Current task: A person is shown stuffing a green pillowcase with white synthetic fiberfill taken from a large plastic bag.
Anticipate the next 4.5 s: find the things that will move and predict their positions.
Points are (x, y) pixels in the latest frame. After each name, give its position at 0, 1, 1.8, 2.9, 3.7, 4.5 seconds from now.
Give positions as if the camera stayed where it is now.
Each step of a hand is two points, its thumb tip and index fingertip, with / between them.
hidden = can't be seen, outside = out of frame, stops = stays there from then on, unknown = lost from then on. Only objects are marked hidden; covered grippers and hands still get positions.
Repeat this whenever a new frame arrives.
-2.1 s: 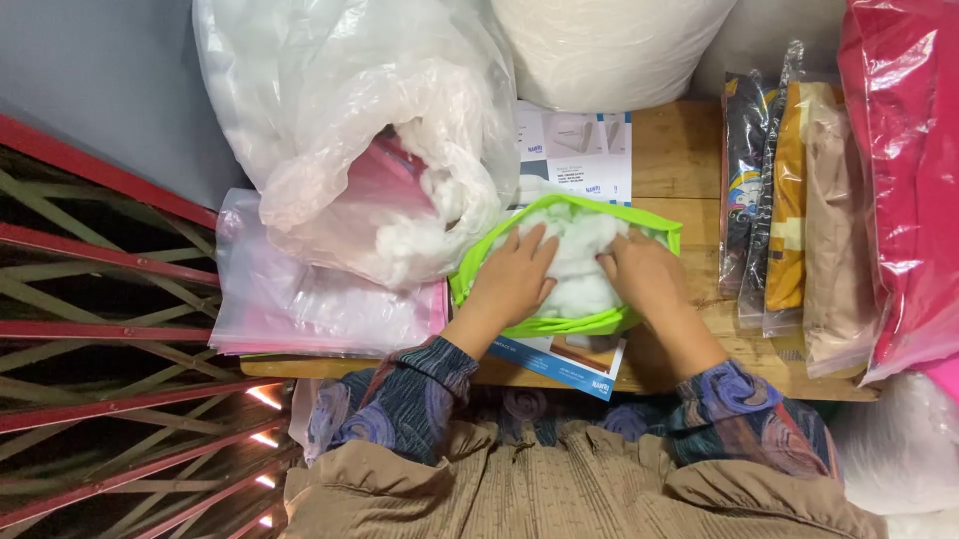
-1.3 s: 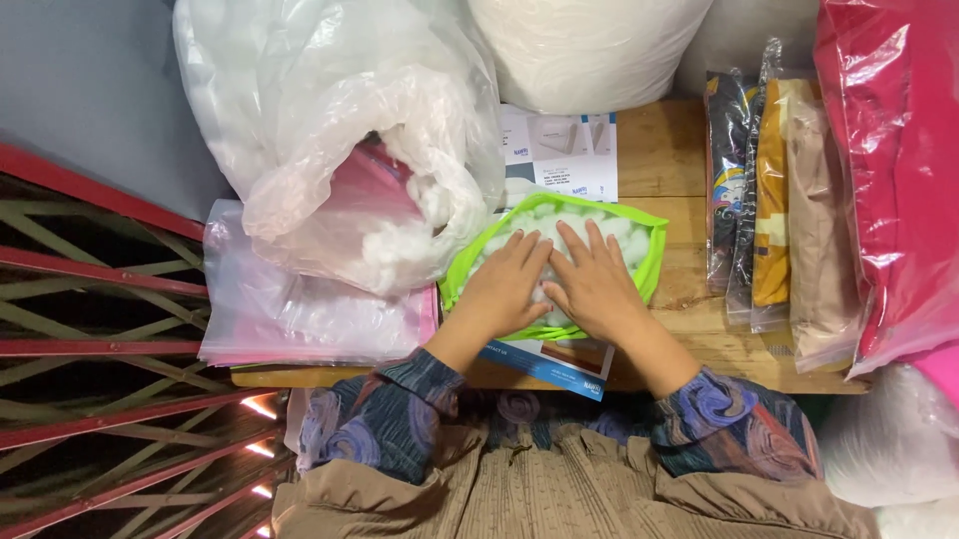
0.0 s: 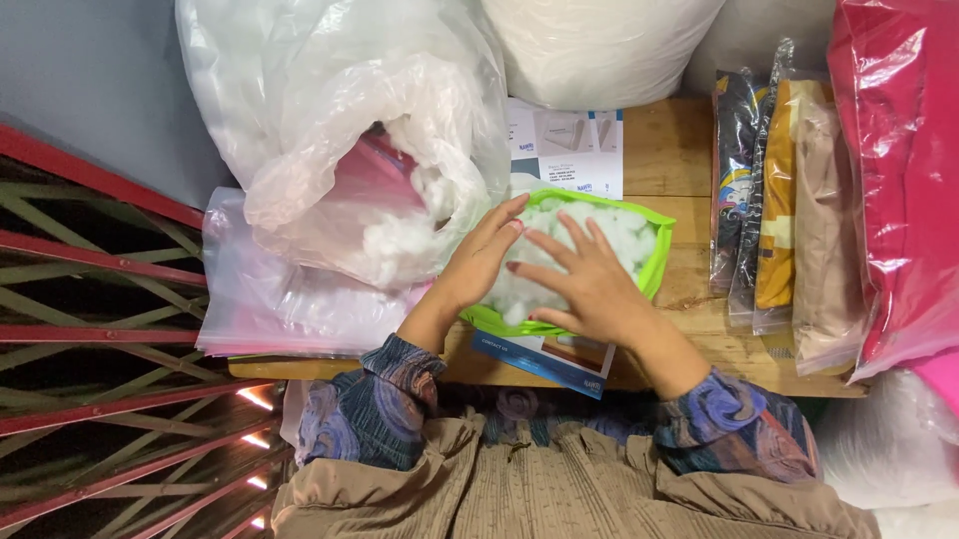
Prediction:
left hand: (514, 225)/(527, 196) (550, 281)/(550, 241) (572, 284)/(564, 240) (565, 260)/(563, 234) (465, 282)/(463, 273) (458, 266)/(460, 258)
right hand: (530, 315)/(513, 270) (557, 275)/(556, 236) (577, 277)/(574, 225) (583, 251)/(571, 214) (510, 284)/(496, 248) (515, 290)/(496, 267)

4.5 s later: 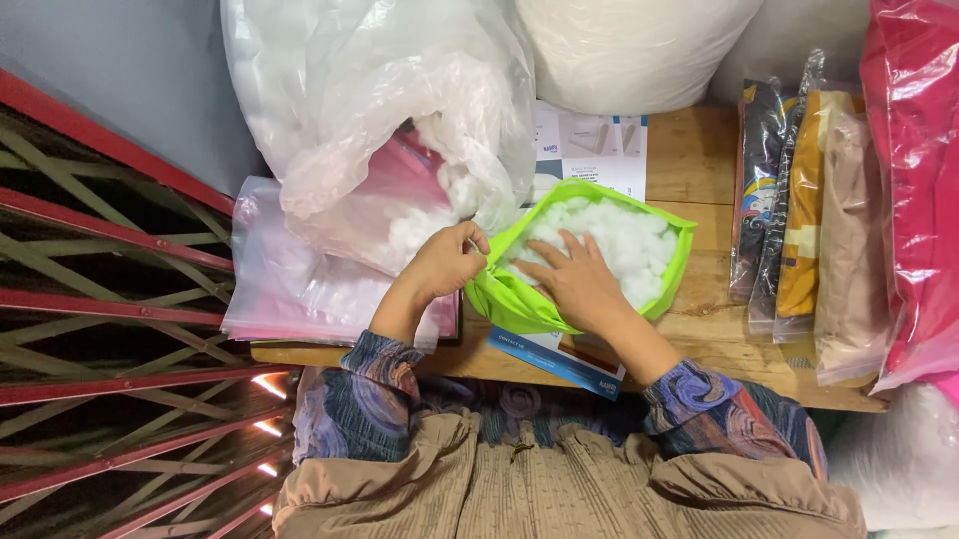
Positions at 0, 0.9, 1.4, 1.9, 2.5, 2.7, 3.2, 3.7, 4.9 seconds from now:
left hand: (481, 261)/(483, 254) (595, 284)/(597, 248) (630, 288)/(645, 267) (622, 276)/(637, 255) (555, 318)/(539, 310) (529, 339)/(533, 323) (539, 277)/(535, 274) (560, 337)/(556, 329) (552, 299)/(553, 281)
right hand: (536, 288)/(517, 264) (602, 281)/(607, 273) (699, 265)/(676, 263) (720, 244)/(707, 222) (581, 308)/(563, 263) (578, 319)/(562, 273) (593, 281)/(571, 253) (599, 329)/(611, 323) (586, 310)/(582, 258)

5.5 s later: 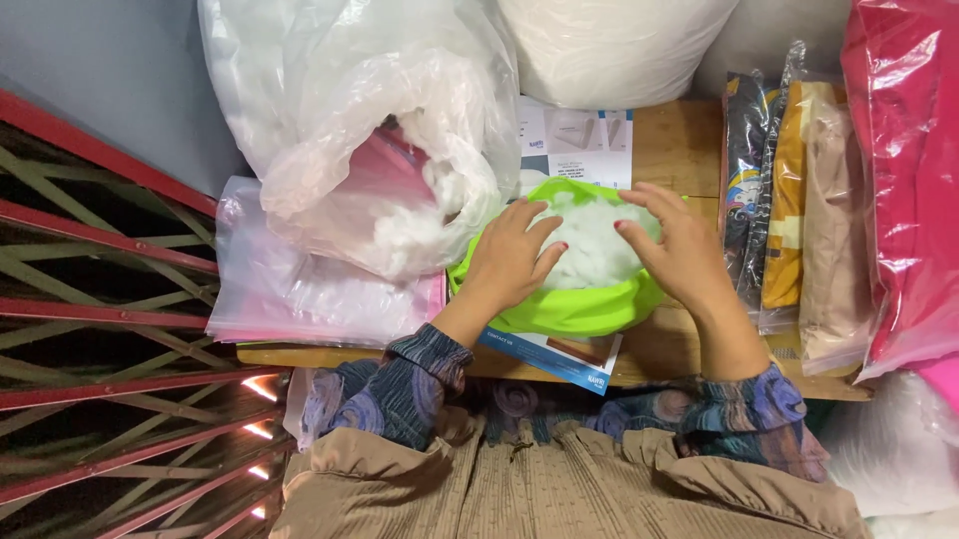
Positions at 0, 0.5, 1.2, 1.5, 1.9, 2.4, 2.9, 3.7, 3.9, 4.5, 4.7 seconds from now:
clump of white fiberfill: (411, 235) (411, 235) (411, 235) (411, 235) (411, 235) (411, 235) (430, 227) (520, 201) (567, 250) stops
left hand: (561, 245)/(559, 220) (557, 301)/(560, 258) (549, 284)/(555, 249) (542, 328)/(547, 257) (553, 330)/(551, 247) (540, 247)/(541, 220) (417, 240)/(422, 221) (476, 198)/(476, 163) (535, 240)/(539, 198) (540, 250)/(539, 201) (537, 239)/(544, 209)
right hand: (621, 229)/(619, 193) (569, 277)/(580, 239) (568, 259)/(569, 222) (561, 300)/(554, 247) (561, 309)/(561, 259) (579, 254)/(575, 223) (447, 215)/(428, 198) (571, 212)/(570, 201) (622, 257)/(618, 240) (559, 288)/(565, 225) (593, 262)/(584, 231)

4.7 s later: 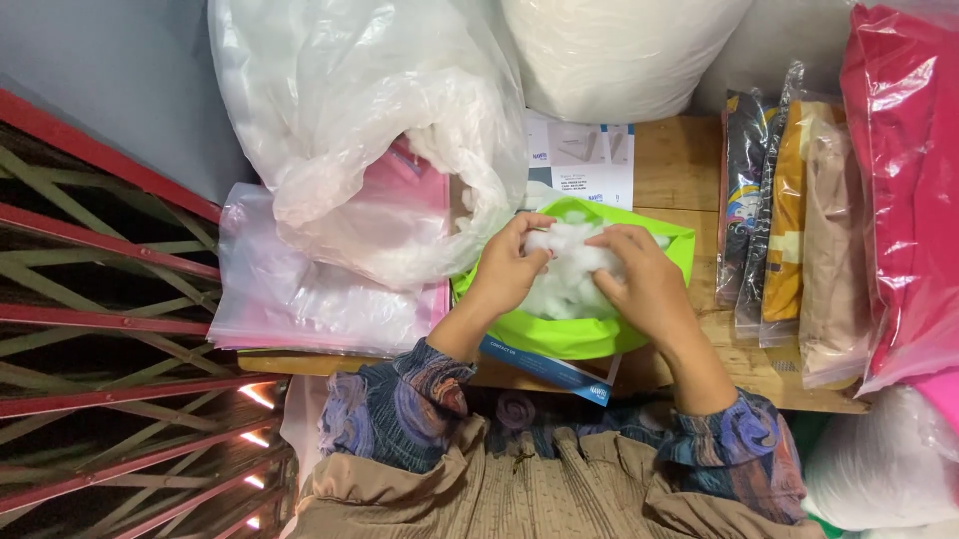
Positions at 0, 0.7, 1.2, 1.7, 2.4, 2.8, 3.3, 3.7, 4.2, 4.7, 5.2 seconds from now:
clump of white fiberfill: (569, 266) (599, 265) (580, 268) (566, 264) (572, 266) (578, 269) (597, 265) (596, 264) (608, 259) (594, 281) (578, 299)
left hand: (544, 252)/(550, 223) (538, 237)/(547, 230) (557, 245)/(556, 235) (548, 276)/(559, 252) (563, 274)/(557, 258) (554, 263)/(547, 252) (603, 279)/(572, 215) (556, 264)/(560, 239) (555, 273)/(564, 254) (567, 318)/(579, 291) (545, 329)/(556, 305)
right hand: (599, 276)/(590, 245) (614, 267)/(620, 202) (597, 254)/(597, 240) (575, 263)/(573, 254) (586, 259)/(576, 252) (603, 264)/(579, 249) (614, 265)/(607, 219) (632, 250)/(634, 211) (644, 249)/(653, 203) (611, 288)/(599, 253) (598, 321)/(577, 289)

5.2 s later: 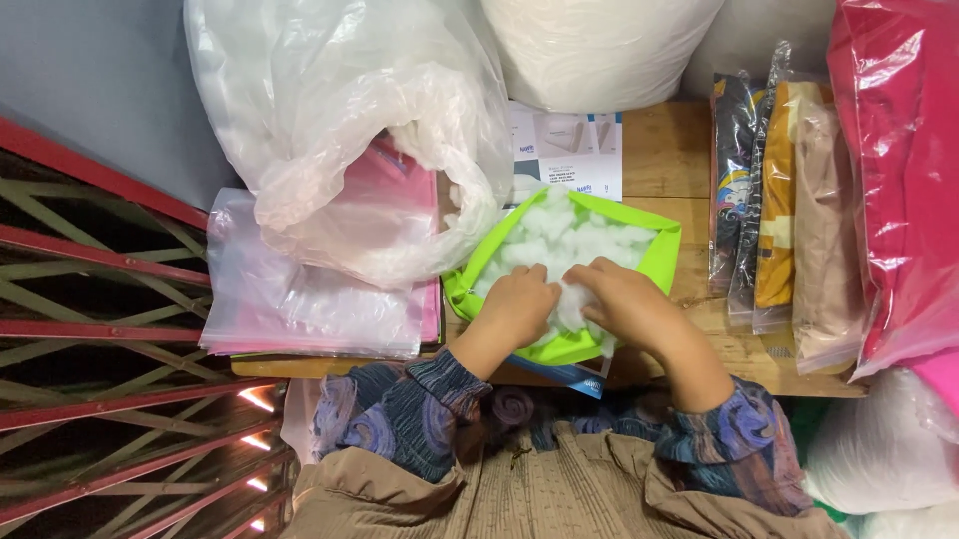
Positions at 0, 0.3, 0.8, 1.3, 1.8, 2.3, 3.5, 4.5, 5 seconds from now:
clump of white fiberfill: (569, 292) (570, 288) (568, 262) (578, 262) (578, 277) (563, 284) (558, 284) hidden hidden
left hand: (538, 323)/(548, 298) (538, 311)/(544, 296) (537, 260)/(545, 226) (562, 278)/(575, 247) (565, 296)/(564, 286) (549, 309)/(549, 292) (538, 308)/(537, 294) (555, 257)/(555, 222) (555, 309)/(553, 273)
right hand: (590, 313)/(568, 282) (594, 300)/(575, 276) (600, 284)/(579, 240) (604, 278)/(593, 230) (585, 303)/(581, 276) (572, 305)/(570, 296) (576, 309)/(573, 305) (617, 255)/(599, 224) (572, 301)/(582, 256)

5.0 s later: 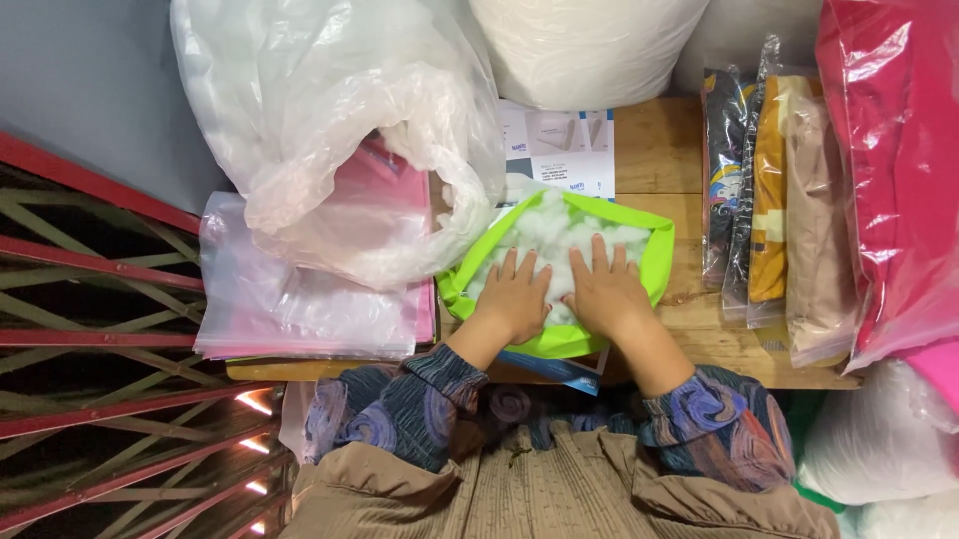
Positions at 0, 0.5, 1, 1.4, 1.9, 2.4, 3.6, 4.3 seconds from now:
left hand: (550, 306)/(546, 270) (559, 263)/(543, 225) (554, 299)/(545, 244) (553, 286)/(528, 246) (569, 294)/(540, 247) (556, 305)/(529, 241) (575, 275)/(540, 233) (552, 305)/(546, 262)
right hand: (566, 298)/(576, 252) (589, 259)/(591, 206) (554, 280)/(553, 248) (567, 269)/(568, 237) (548, 246)/(542, 190) (537, 268)/(537, 244) (591, 278)/(583, 231) (566, 300)/(561, 260)

